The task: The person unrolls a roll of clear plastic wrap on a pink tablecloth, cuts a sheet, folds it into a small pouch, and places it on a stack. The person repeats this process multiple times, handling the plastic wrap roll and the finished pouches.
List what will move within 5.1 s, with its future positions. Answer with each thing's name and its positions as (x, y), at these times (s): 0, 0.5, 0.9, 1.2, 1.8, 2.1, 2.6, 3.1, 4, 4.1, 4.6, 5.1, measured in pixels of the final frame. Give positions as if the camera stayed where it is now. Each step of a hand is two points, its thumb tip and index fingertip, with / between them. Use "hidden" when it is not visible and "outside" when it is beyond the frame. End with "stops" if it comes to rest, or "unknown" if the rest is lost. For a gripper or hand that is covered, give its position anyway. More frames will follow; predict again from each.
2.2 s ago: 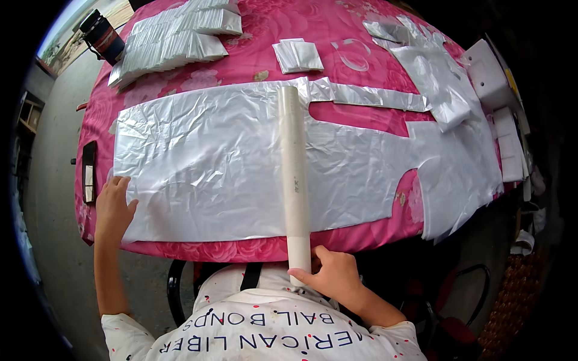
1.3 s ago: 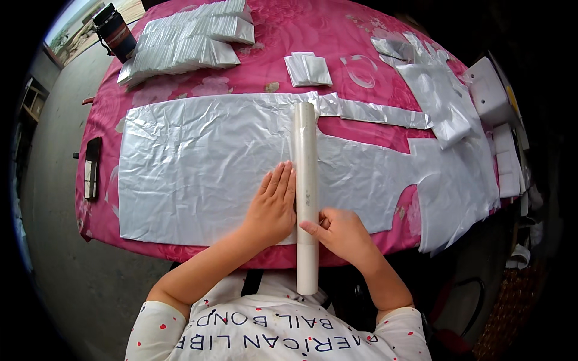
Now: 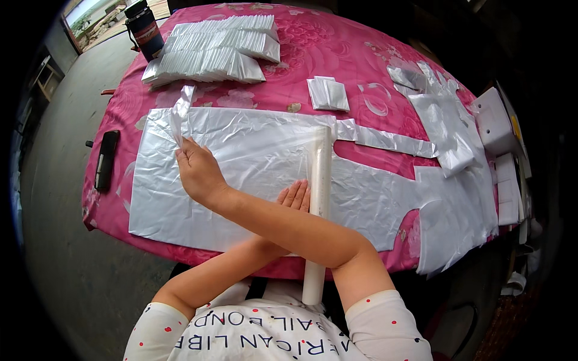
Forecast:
white plastic tube: (320, 208) (320, 208) (318, 213) (281, 205) (162, 193) (153, 192) (206, 188) (239, 204) (238, 244) (238, 244) (246, 284) (270, 217)
clear plastic bag: (242, 179) (240, 187) (243, 186) (226, 194) (161, 180) (152, 172) (211, 162) (252, 182) (249, 225) (253, 222) (330, 192) (282, 185)
left hand: (310, 219)/(309, 189) (304, 198)/(308, 173) (291, 129)/(307, 140) (219, 136)/(241, 142) (138, 250)/(135, 237) (168, 259)/(149, 237) (176, 258)/(224, 254) (216, 250)/(233, 251) (208, 293)/(231, 289) (209, 293)/(231, 288) (191, 309)/(200, 295) (261, 264)/(270, 241)
right hand: (175, 152)/(174, 141) (258, 240)/(249, 215) (329, 231)/(329, 204) (259, 230)/(252, 196) (155, 217)/(146, 189) (144, 197)/(151, 153) (192, 156)/(204, 138) (235, 176)/(247, 166) (281, 175)/(285, 179) (294, 166)/(297, 170) (377, 137)/(376, 141) (305, 136)/(306, 138)

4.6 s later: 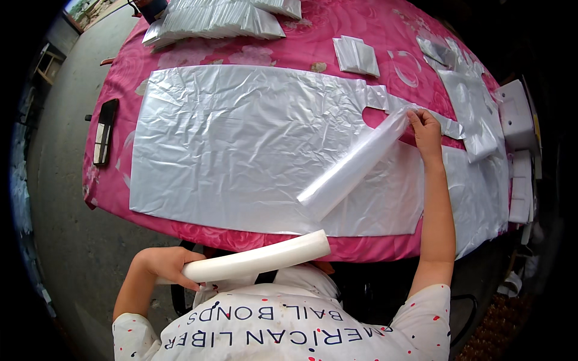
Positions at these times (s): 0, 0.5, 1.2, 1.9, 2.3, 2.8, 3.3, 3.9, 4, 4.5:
white plastic tube: (257, 261) (290, 189) (298, 197) (301, 180) (300, 98) (300, 104) stops
clear plastic bag: (354, 164) (304, 153) (294, 162) (290, 160) (289, 168) (289, 178) (288, 193) (292, 155) stops
left hand: (198, 289)/(208, 274) (277, 242)/(290, 218) (294, 273)/(301, 232) (288, 252)/(308, 236) (283, 259)/(304, 245) (267, 242)/(284, 229) (268, 225)/(286, 195) (292, 215)/(290, 172) (292, 214)/(288, 171) (280, 190)/(287, 161)
right hand: (409, 111)/(407, 115) (333, 101)/(334, 102) (321, 214)/(315, 186) (324, 193)/(314, 168) (321, 115)/(310, 92) (309, 228)/(285, 210) (307, 211)/(296, 198) (302, 176)/(309, 185) (302, 178)/(309, 180) (315, 182)/(295, 161)

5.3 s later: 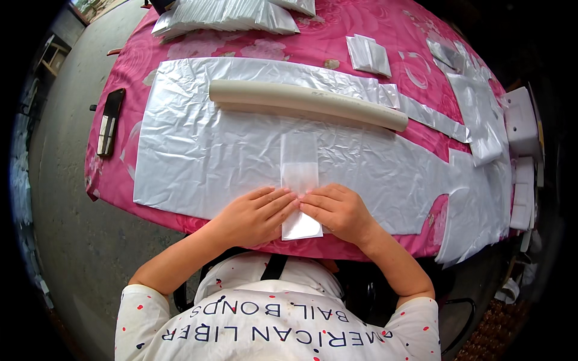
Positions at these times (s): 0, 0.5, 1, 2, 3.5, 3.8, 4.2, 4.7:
white plastic tube: (310, 100) (310, 100) (310, 100) (310, 100) (310, 100) (310, 100) (314, 144) (350, 169)
clear plastic bag: (301, 185) (299, 172) (298, 161) (297, 160) (381, 62) stops
left hand: (278, 222)/(295, 200) (281, 202)/(281, 158) (283, 179)/(265, 133) (296, 212)/(276, 159) (247, 257)/(250, 248) (245, 253)/(249, 243) (299, 228)/(303, 183) (354, 241)/(357, 194)
right hand: (313, 212)/(305, 204) (315, 185)/(315, 182) (309, 163)/(318, 177) (313, 184)/(323, 163) (387, 68)/(393, 65) (381, 76)/(390, 65) (352, 210)/(361, 178) (440, 192)/(451, 178)

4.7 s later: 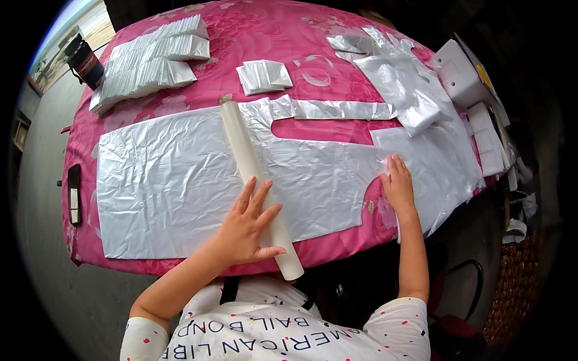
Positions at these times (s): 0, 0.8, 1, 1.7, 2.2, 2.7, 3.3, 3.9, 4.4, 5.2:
white plastic tube: (256, 187) (263, 196) (263, 196) (260, 196) (264, 197) (272, 198) (265, 200) stops
clear plastic bag: (433, 180) (433, 180) (433, 180) (265, 213) (203, 212) (204, 201) (209, 197) (226, 182) (195, 184) (193, 190)
left hand: (286, 251)/(277, 207) (295, 255)/(277, 227) (297, 252)/(279, 228) (231, 227)/(237, 226) (125, 219)/(128, 218) (147, 195)/(145, 176) (257, 216)/(250, 181) (255, 215)/(251, 182) (265, 211)/(258, 181) (223, 123)/(246, 131)
right hand: (381, 176)/(388, 158) (412, 175)/(414, 167) (412, 177)/(414, 173) (256, 276)/(260, 260) (268, 277)/(286, 268) (274, 275)/(288, 267) (267, 206)/(281, 213) (357, 78)/(345, 69) (130, 192)/(128, 172) (281, 224)/(276, 194)

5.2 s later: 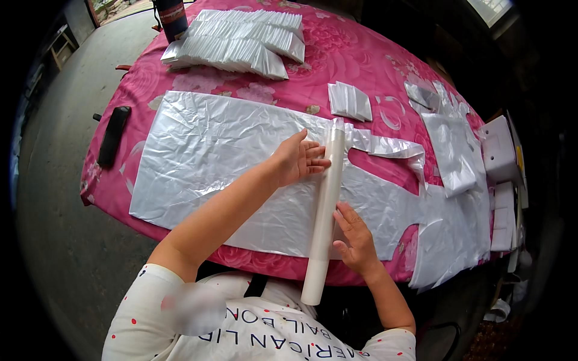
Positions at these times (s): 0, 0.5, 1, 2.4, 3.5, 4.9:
white plastic tube: (327, 211) (236, 190) (164, 179) (240, 231) (267, 241) (322, 139)
clear plastic bag: (253, 180) (228, 174) (173, 162) (261, 208) (301, 200) (293, 201)
left hand: (305, 130)/(318, 144) (162, 141)/(187, 144) (143, 236)/(139, 221) (198, 270)/(221, 283) (230, 247)/(244, 228) (271, 279)/(293, 265)
right hand: (333, 240)/(335, 212) (205, 280)/(183, 250) (158, 199)/(148, 179) (310, 151)/(310, 151) (337, 142)/(336, 146) (333, 156)/(326, 135)

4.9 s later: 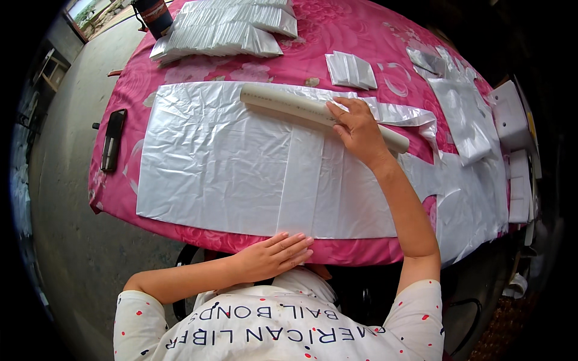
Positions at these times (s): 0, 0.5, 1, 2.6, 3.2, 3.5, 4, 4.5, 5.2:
clear plastic bag: (303, 180) (300, 192) (303, 195) (301, 195) (301, 176) (301, 172) (303, 177) (301, 171) (362, 70)
left hand: (286, 265)/(308, 248) (277, 262)/(294, 249) (279, 242)/(290, 184) (277, 228)/(301, 205) (289, 183)/(273, 142) (304, 196)/(303, 153) (323, 219)/(305, 156) (277, 218)/(273, 191) (218, 259)/(217, 259)
right hand: (339, 129)/(329, 107) (315, 223)/(298, 206) (313, 206)/(306, 196) (314, 211)/(306, 203) (311, 181)/(317, 191) (311, 180)/(315, 189) (313, 190)/(320, 189) (289, 177)/(295, 151) (212, 252)/(194, 231)

